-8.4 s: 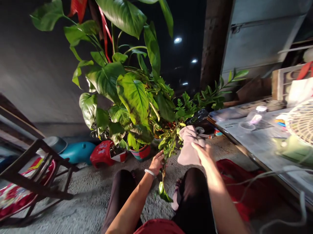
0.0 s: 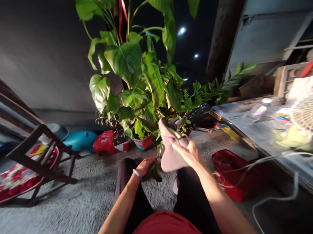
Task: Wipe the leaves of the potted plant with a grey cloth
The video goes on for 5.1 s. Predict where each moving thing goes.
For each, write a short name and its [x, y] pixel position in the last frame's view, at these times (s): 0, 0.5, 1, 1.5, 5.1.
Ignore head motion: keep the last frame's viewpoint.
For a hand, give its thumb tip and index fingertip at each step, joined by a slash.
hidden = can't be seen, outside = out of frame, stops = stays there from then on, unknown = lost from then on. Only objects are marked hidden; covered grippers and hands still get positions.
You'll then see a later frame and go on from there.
grey cloth with yellow underside: hidden [175, 164] [163, 173] [154, 154] [131, 140]
left hand: [156, 158]/[157, 158] [146, 148]/[146, 148] [139, 129]/[144, 128] unknown

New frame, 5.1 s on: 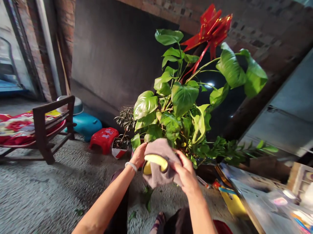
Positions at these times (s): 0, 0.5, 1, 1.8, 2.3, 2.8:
grey cloth with yellow underside: [159, 162] [159, 179] [173, 169] [190, 200] [200, 201] [177, 186]
right hand: [168, 156]/[168, 146] [168, 170]/[168, 160] [182, 164]/[182, 161] [201, 200]/[198, 194] [213, 204]/[208, 197] [189, 176]/[183, 174]

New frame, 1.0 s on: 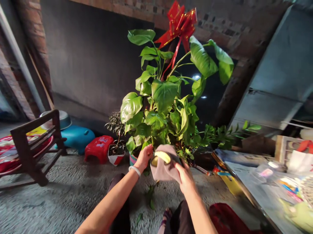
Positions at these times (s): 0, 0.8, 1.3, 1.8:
grey cloth with yellow underside: [165, 164] [186, 190] [193, 189] [171, 180]
right hand: [173, 157]/[174, 155] [195, 188]/[193, 183] [205, 189]/[201, 183] [181, 167]/[176, 167]

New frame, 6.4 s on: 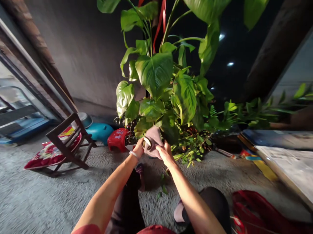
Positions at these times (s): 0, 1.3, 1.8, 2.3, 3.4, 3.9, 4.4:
grey cloth with yellow underside: [153, 142] hidden [208, 192] [191, 206] [193, 146] [195, 188] [189, 149]
left hand: [149, 136]/[151, 138] [187, 155]/[188, 151] [177, 160]/[179, 152] [179, 163]/[179, 155] unknown

